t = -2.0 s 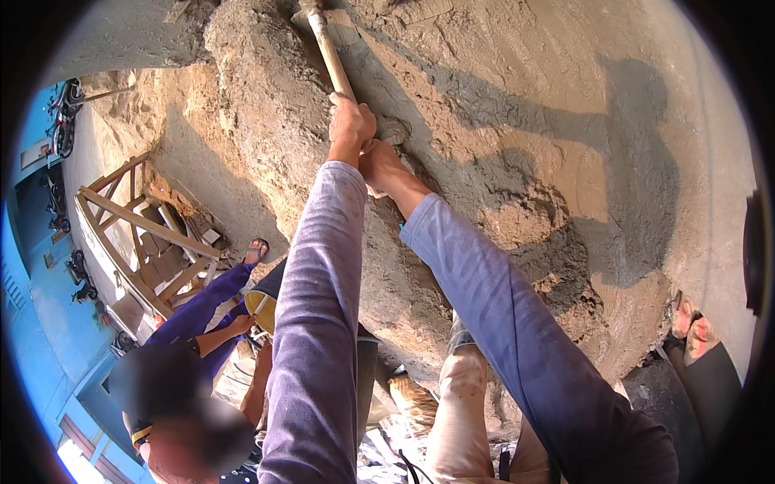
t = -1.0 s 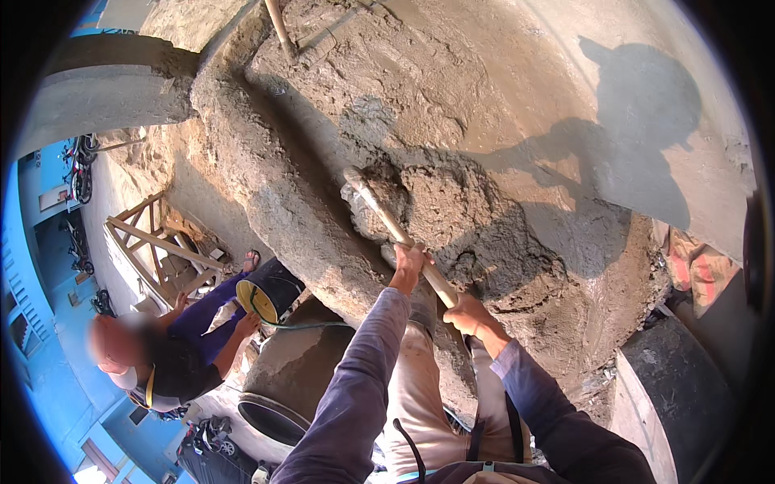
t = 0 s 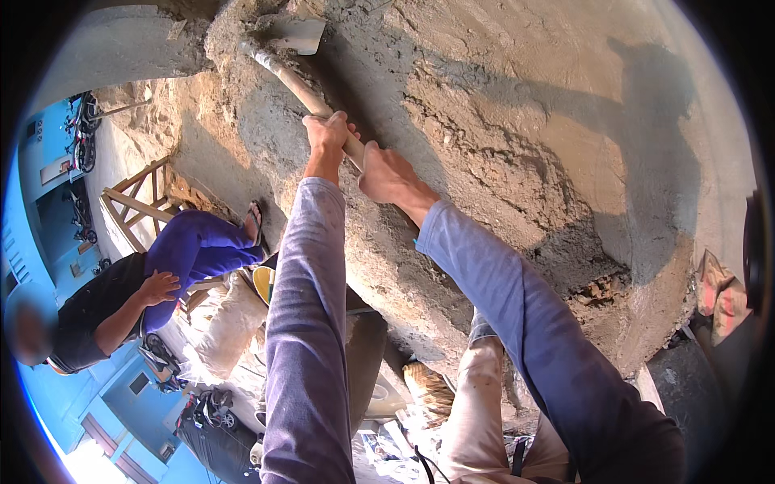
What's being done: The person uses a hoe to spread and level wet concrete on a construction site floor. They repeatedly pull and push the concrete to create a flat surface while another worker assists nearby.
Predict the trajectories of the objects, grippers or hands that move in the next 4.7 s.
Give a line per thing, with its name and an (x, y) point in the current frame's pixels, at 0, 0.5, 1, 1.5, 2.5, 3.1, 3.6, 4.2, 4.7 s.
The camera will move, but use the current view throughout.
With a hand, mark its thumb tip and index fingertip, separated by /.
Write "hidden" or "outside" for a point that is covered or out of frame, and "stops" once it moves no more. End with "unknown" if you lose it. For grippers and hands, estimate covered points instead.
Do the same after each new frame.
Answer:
long-handled hoe caked with concrete: (312, 103) (394, 209) (340, 139) (400, 184) (493, 279) (513, 265) (417, 113) (575, 323) (514, 241)
left hand: (346, 104)/(338, 112) (421, 199)/(422, 207) (364, 139)/(355, 147) (421, 184)/(416, 194) (505, 288)/(495, 287) (537, 257)/(535, 267) (447, 128)/(431, 131) (584, 317)/(580, 331) (517, 211)/(518, 231)
right hand: (374, 173)/(380, 158) (480, 337)/(492, 316) (419, 276)/(429, 257) (469, 332)/(482, 310) (528, 372)/(531, 359) (588, 381)/(596, 364) (463, 191)/(475, 183) (585, 428)/(596, 421) (606, 395)/(621, 379)

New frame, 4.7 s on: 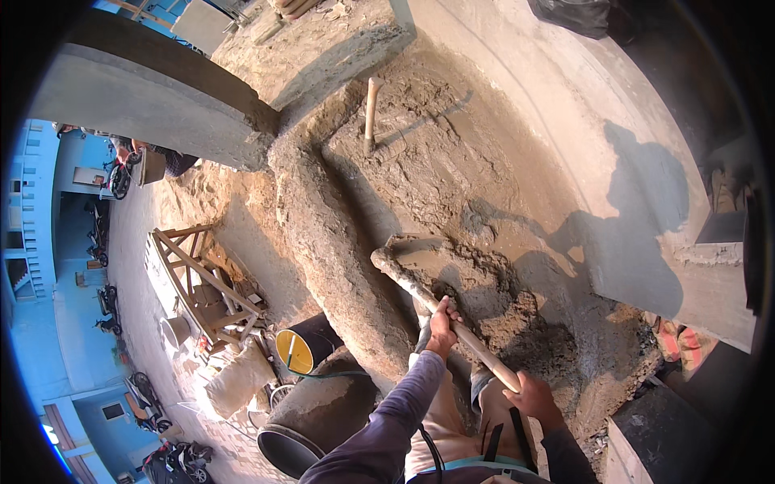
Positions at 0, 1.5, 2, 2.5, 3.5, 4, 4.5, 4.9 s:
long-handled hoe caked with concrete: (438, 309) (349, 287) (423, 247) (375, 155) (351, 222) (304, 229) (273, 204) (388, 207)
second hoe with pale wooden handle: (371, 115) (470, 129) (478, 133) stops
left hand: (446, 297)/(447, 307) (329, 268)/(329, 272) (431, 244)/(435, 252) (384, 152)/(385, 159) (370, 223)/(369, 227) (308, 225)/(310, 228) (281, 184)/(282, 192) (393, 203)/(395, 210)
right hand: (507, 393)/(518, 384) (479, 145)/(488, 144) (478, 292)/(496, 279) (422, 209)/(432, 204) (304, 239)/(316, 254) (383, 272)/(389, 257) (366, 262)/(370, 250) (424, 265)/(437, 260)

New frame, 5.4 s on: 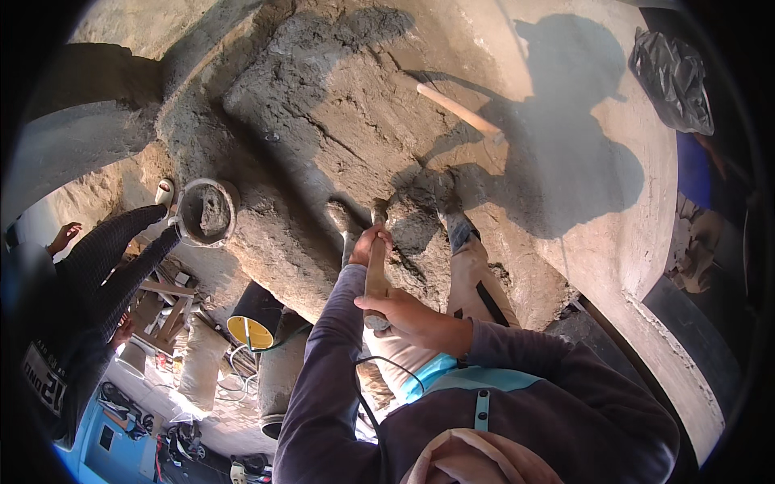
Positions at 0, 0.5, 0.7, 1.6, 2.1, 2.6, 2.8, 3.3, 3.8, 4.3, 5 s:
long-handled hoe caked with concrete: (378, 248) (255, 283) (259, 254) (366, 167) (436, 253) (270, 281) (248, 260) (240, 266) (455, 213) (524, 211) (473, 204)
left hand: (381, 221)/(383, 227) (254, 269)/(265, 271) (260, 249)/(265, 251) (376, 161)/(381, 170) (432, 220)/(439, 229) (268, 246)/(280, 251) (262, 246)/(268, 250) (264, 267)/(280, 269) (303, 339)/(306, 333) (334, 324)/(337, 316) (322, 315)/(324, 307)
right hand: (360, 304)/(367, 312) (413, 335)/(410, 310) (391, 278)/(387, 258) (437, 242)/(440, 227) (455, 302)/(457, 304) (436, 377)/(431, 362) (421, 294)/(417, 272) (397, 279)/(387, 243) (470, 229)/(473, 232) (530, 229)/(534, 232) (507, 224)/(517, 229)

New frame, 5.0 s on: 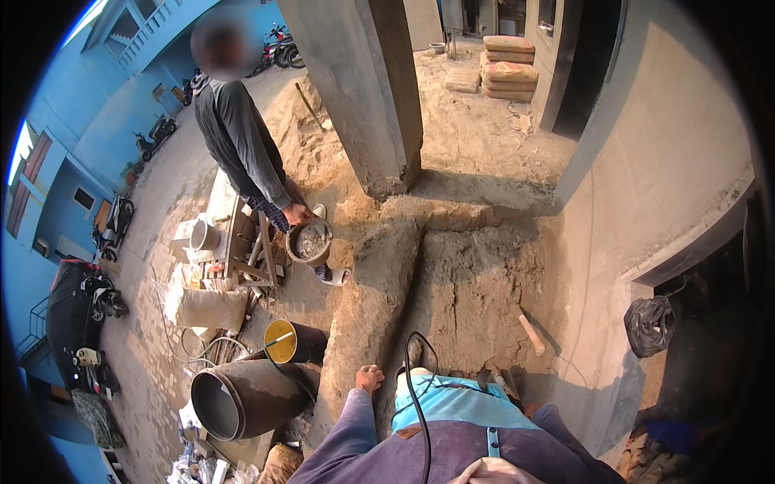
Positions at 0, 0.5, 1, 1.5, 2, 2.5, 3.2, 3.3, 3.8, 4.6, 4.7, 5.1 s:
long-handled hoe caked with concrete: (506, 388) (510, 386) (522, 389) (519, 396) (521, 401) (521, 401) (521, 401) (521, 405) (526, 397) (518, 395) (508, 393) (513, 404)
left hand: (379, 363)/(381, 363) (377, 375)/(380, 376) (378, 366)/(381, 367) (394, 354)/(398, 356) (451, 338)/(452, 338) (429, 343)/(428, 347) (445, 355)/(443, 358) (437, 352)/(435, 356) (439, 351)/(436, 356) (405, 347)/(410, 348) (388, 341)/(391, 342) (393, 292)/(395, 296)
right hand: (516, 413)/(520, 420) (510, 401)/(514, 406) (517, 408)/(522, 412) (512, 417)/(516, 421) (514, 406)/(509, 411) (510, 407)/(509, 410) (533, 416)/(538, 419) (521, 418)/(523, 421) (530, 404)/(528, 409) (523, 399)/(518, 403) (508, 398)/(504, 403) (511, 415)/(505, 425)

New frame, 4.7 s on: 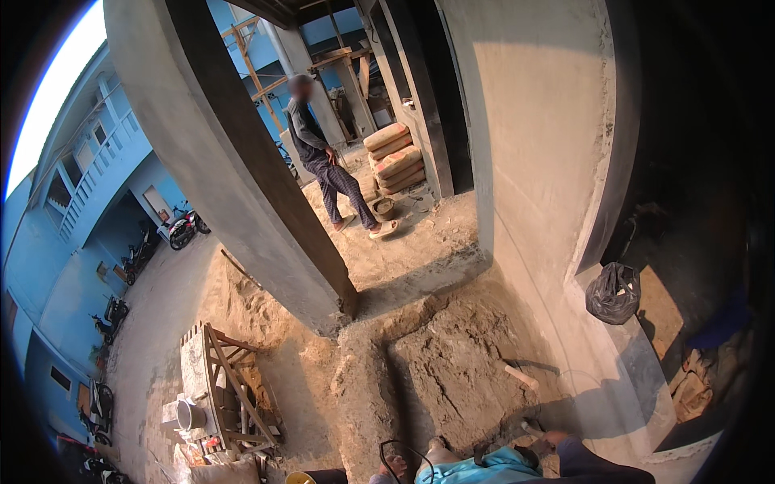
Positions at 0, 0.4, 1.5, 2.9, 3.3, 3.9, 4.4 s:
long-handled hoe caked with concrete: (536, 433) (543, 440) (439, 451) (449, 456) (441, 399) outside outside
left hand: (400, 456)/(404, 456) (382, 416)/(386, 417) (447, 436)/(447, 445) (464, 455)/(459, 460) (442, 390)/(438, 391) outside outside
right hand: (539, 437)/(539, 442) (547, 448)/(548, 459) outside outside (447, 433)/(451, 431) outside outside

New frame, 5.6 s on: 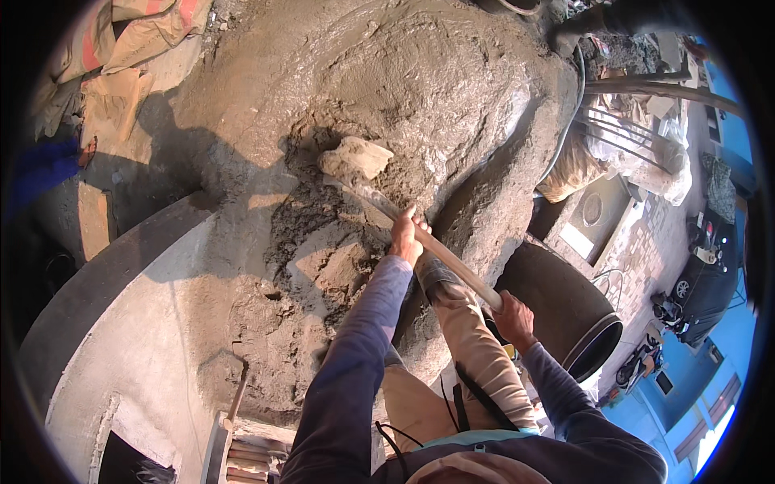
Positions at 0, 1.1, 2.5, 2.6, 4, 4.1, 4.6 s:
long-handled hoe caked with concrete: (414, 230) (362, 160) (395, 240) (419, 250) (445, 349) (429, 296) (359, 197)
left hand: (412, 203)/(411, 216) (361, 131)/(359, 144) (391, 219)/(391, 225) (414, 229)/(414, 236) (451, 325)/(450, 334) (437, 278)/(432, 291) (370, 179)/(359, 183)
right hand: (494, 309)/(501, 300) (422, 268)/(425, 253) (469, 313)/(466, 306) (496, 312)/(495, 304) (503, 401)/(507, 395) (492, 377)/(494, 373) (383, 301)/(387, 307)

